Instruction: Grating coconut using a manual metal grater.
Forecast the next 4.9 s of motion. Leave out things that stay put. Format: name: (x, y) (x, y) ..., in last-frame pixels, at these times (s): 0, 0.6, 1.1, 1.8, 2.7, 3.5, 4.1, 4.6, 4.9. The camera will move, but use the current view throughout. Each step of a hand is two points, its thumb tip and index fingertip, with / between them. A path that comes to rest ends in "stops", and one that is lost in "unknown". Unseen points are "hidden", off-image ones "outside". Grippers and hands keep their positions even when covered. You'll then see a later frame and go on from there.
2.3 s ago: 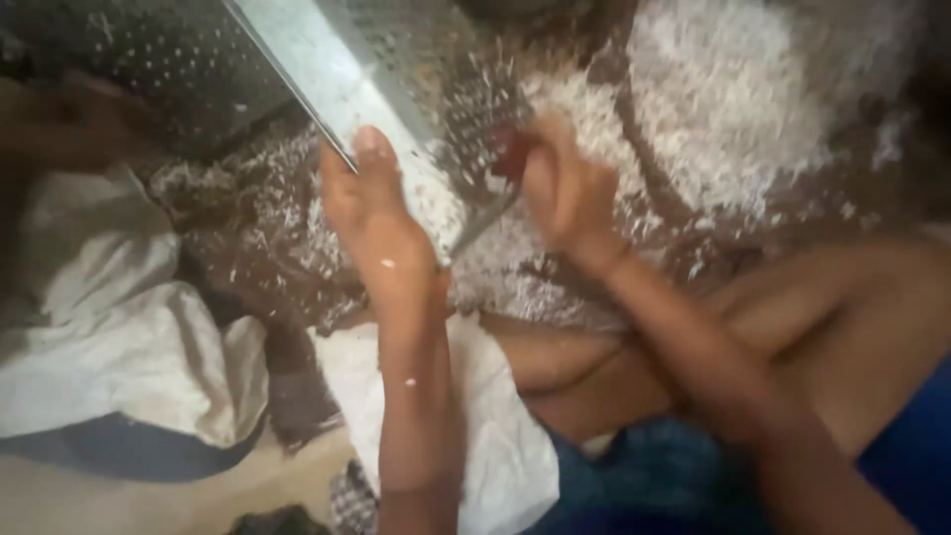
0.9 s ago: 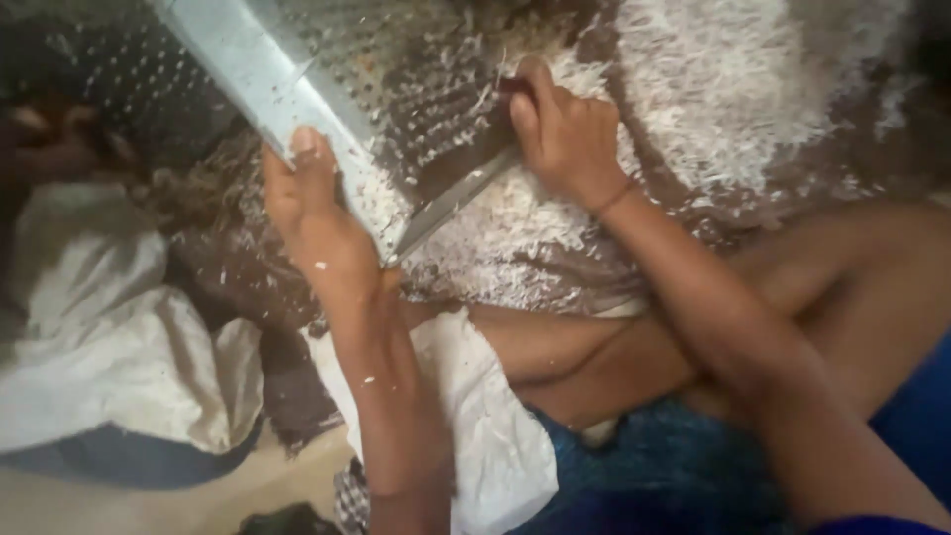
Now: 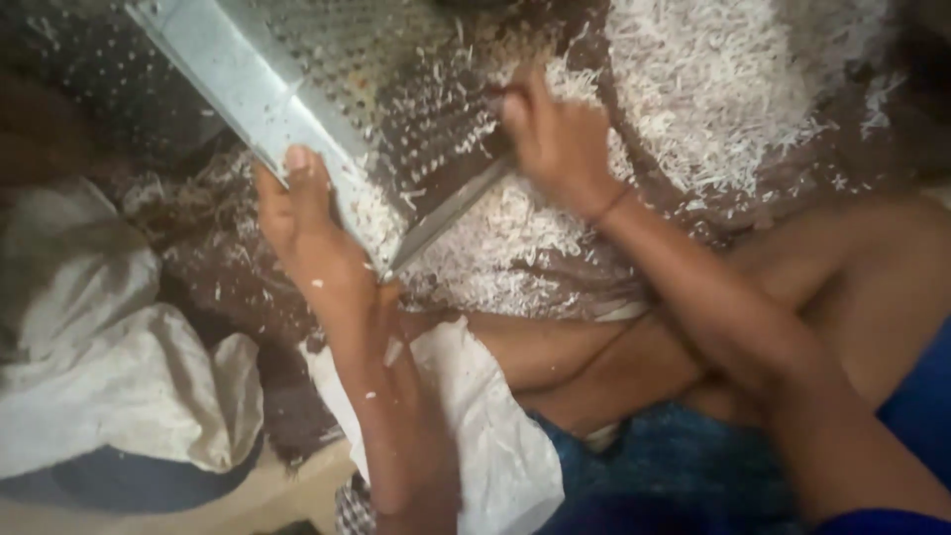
brown-skinned coconut piece: (502, 98) (481, 116) (511, 125) (492, 103) (501, 103) (523, 114) (551, 101) (529, 74) (527, 98)
left hand: (301, 154)/(293, 111) (305, 150)/(298, 108) (309, 154)/(310, 122) (305, 149)/(303, 115) (308, 152)/(306, 119) (293, 159)/(291, 126) (296, 157)/(292, 118) (298, 158)/(290, 122) (297, 158)/(299, 130)
right hand: (508, 112)/(506, 100) (499, 123)/(507, 113) (525, 108)/(518, 98) (495, 102)/(495, 95) (498, 116)/(505, 116) (525, 84)/(514, 106) (570, 51)/(544, 78) (546, 71)/(530, 66) (528, 98)/(518, 79)

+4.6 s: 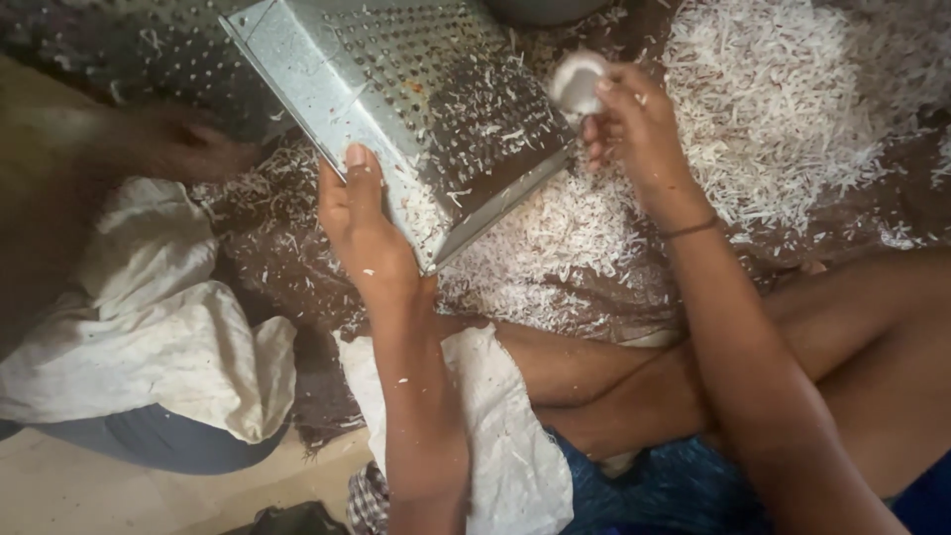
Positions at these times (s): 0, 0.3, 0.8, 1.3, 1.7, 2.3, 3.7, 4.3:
metal pyramid-shaped grater: (404, 107) (404, 106) (404, 110) (405, 98) (400, 97) (383, 101) (373, 95) (391, 98)
brown-skinned coconut piece: (580, 85) (576, 108) (565, 121) (587, 123) (565, 132) (543, 128) (506, 134) (503, 165)
right hand: (597, 82)/(582, 77) (577, 108)/(569, 89) (567, 111)/(565, 113) (606, 81)/(574, 130) (562, 123)/(561, 118) (545, 124)/(541, 121) (525, 120)/(516, 135) (521, 127)/(513, 147)

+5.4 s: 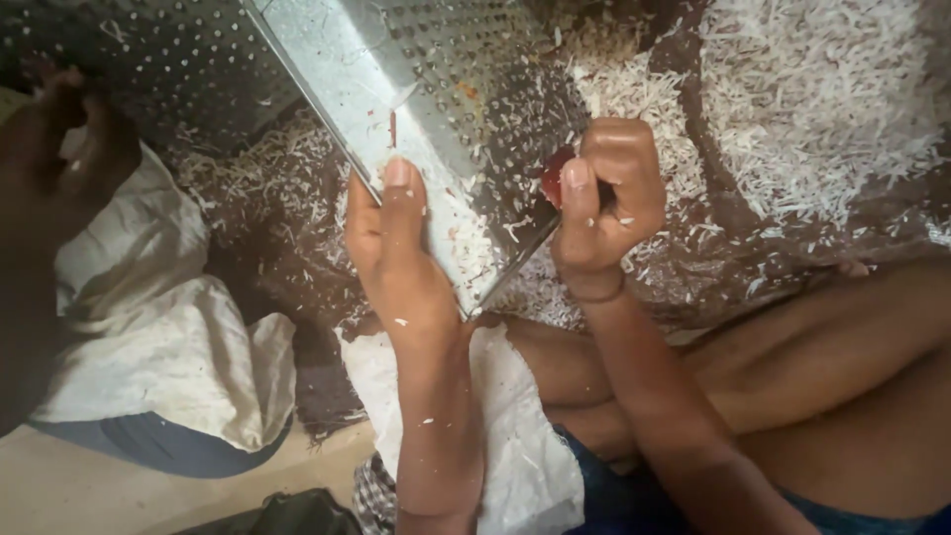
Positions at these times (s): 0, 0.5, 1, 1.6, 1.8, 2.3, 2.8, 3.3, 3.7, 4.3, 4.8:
metal pyramid-shaped grater: (423, 119) (412, 107) (408, 107) (410, 99) (403, 89) (427, 102) (427, 91) (424, 79) (423, 78) (425, 96) (462, 121)
brown-skinned coconut piece: (559, 177) (549, 163) (521, 191) (532, 179) (518, 172) (570, 92) hidden hidden hidden (588, 95) (580, 184)
left hand: (400, 168)/(400, 125) (363, 155)/(368, 111) (362, 142)/(365, 98) (370, 151)/(378, 113) (373, 148)/(378, 102) (396, 158)/(397, 121) (393, 150)/(392, 97) (395, 137)/(398, 95) (384, 135)/(385, 98) (375, 147)/(373, 110) (421, 155)/(411, 110)
right hand: (578, 160)/(582, 173) (552, 166)/(551, 187) (570, 84)/(567, 111) (541, 156)/(556, 190) (567, 64)/(567, 97) (590, 67)/(592, 86) (592, 49)/(603, 70) (557, 128)/(556, 166) (561, 99)/(559, 130) (594, 84)/(590, 98) (590, 162)/(599, 173)

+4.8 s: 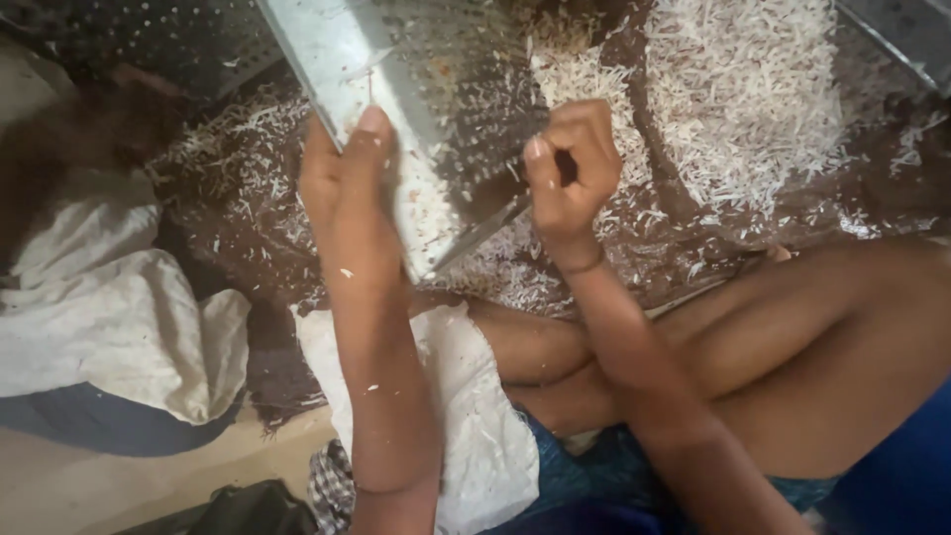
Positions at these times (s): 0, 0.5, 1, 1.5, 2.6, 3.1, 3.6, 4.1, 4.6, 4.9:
metal pyramid-shaped grater: (413, 92) (402, 97) (409, 111) (405, 65) (413, 100) (397, 82) (401, 82) (414, 78) (396, 78) (394, 82)
brown-skinned coconut piece: (528, 163) (520, 157) (533, 139) (517, 216) (541, 80) (510, 235) (533, 83) (552, 76) (556, 88) (559, 95)
left hand: (373, 120)/(365, 81) (367, 129)/(340, 81) (377, 125)/(371, 93) (390, 110)/(363, 60) (386, 124)/(367, 79) (386, 122)/(364, 66) (386, 121)/(373, 74) (386, 119)/(375, 75) (380, 118)/(368, 65) (388, 120)/(375, 66)
right hand: (536, 141)/(546, 154) (546, 91)/(542, 127) (548, 95)/(549, 126) (549, 108)/(544, 122) (553, 69)/(561, 111) (519, 160)/(523, 184) (536, 71)/(557, 113) (563, 80)/(559, 124) (552, 131)/(544, 135) (561, 82)/(561, 122)

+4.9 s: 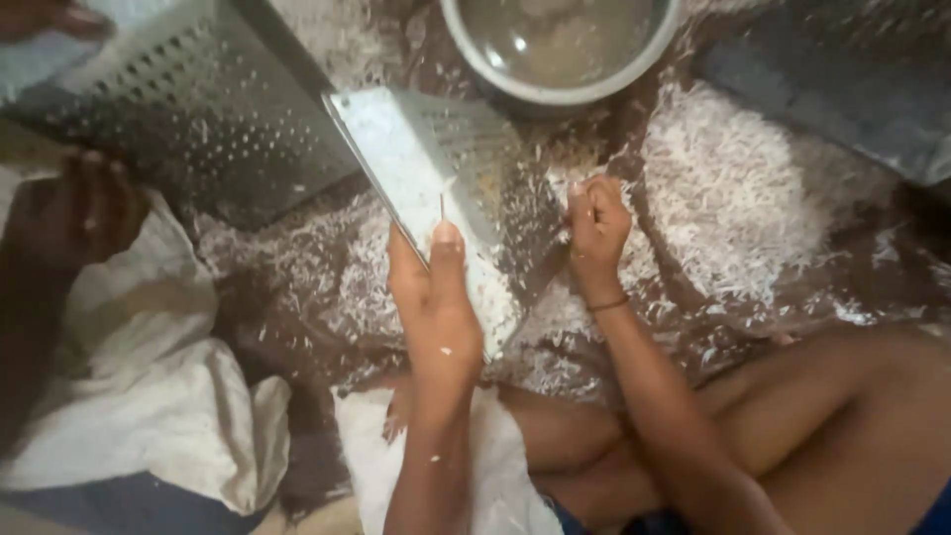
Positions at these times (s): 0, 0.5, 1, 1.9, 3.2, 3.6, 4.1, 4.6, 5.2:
metal pyramid-shaped grater: (449, 201) (458, 197) (471, 197) (471, 191) (467, 197) (466, 200) (467, 202) (471, 192) (480, 200)
brown-skinned coconut piece: (572, 201) (603, 220) (676, 167) (577, 217) (568, 226) (589, 227) (575, 235) (577, 229) (579, 222)
left hand: (446, 230)/(433, 188) (446, 222)/(426, 177) (447, 219)/(437, 178) (449, 215)/(441, 181) (449, 220)/(421, 185) (451, 227)/(431, 183) (462, 230)/(441, 189) (466, 231)/(437, 192) (474, 231)/(464, 193)
right hand: (574, 191)/(574, 221) (629, 169)/(618, 190) (674, 171)/(690, 133) (603, 197)/(603, 205) (594, 208)/(595, 218) (596, 226)/(595, 225) (578, 244)/(574, 239) (582, 242)/(579, 234) (586, 226)/(589, 219)

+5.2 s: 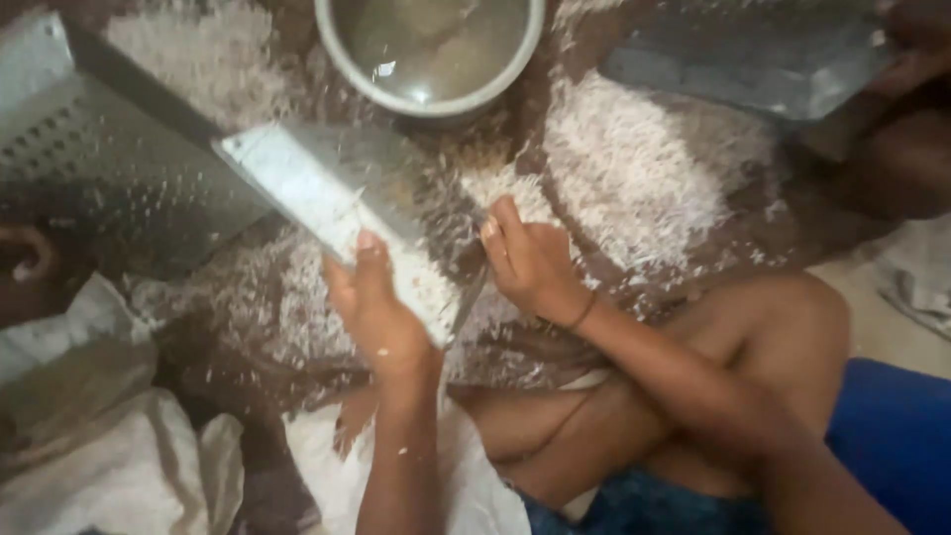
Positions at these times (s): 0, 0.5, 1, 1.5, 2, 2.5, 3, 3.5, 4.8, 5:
metal pyramid-shaped grater: (371, 215) (355, 220) (354, 217) (377, 217) (375, 213) (381, 216) (385, 218) (379, 226) (382, 234) (387, 229)
left hand: (368, 243)/(359, 211) (387, 279)/(386, 253) (334, 277)/(323, 253) (364, 246)/(357, 210) (372, 247)/(358, 208) (367, 245)/(356, 216) (372, 241)/(360, 205) (356, 250)/(355, 227) (360, 245)/(364, 221) (357, 250)/(355, 220)
right hand: (488, 225)/(492, 219) (484, 235)/(487, 226) (486, 230)/(489, 230) (495, 223)/(498, 222) (475, 219)/(480, 216) (498, 220)/(500, 219) (488, 228)/(485, 229) (501, 227)/(507, 214) (492, 215)/(494, 208) (514, 211)/(521, 208)

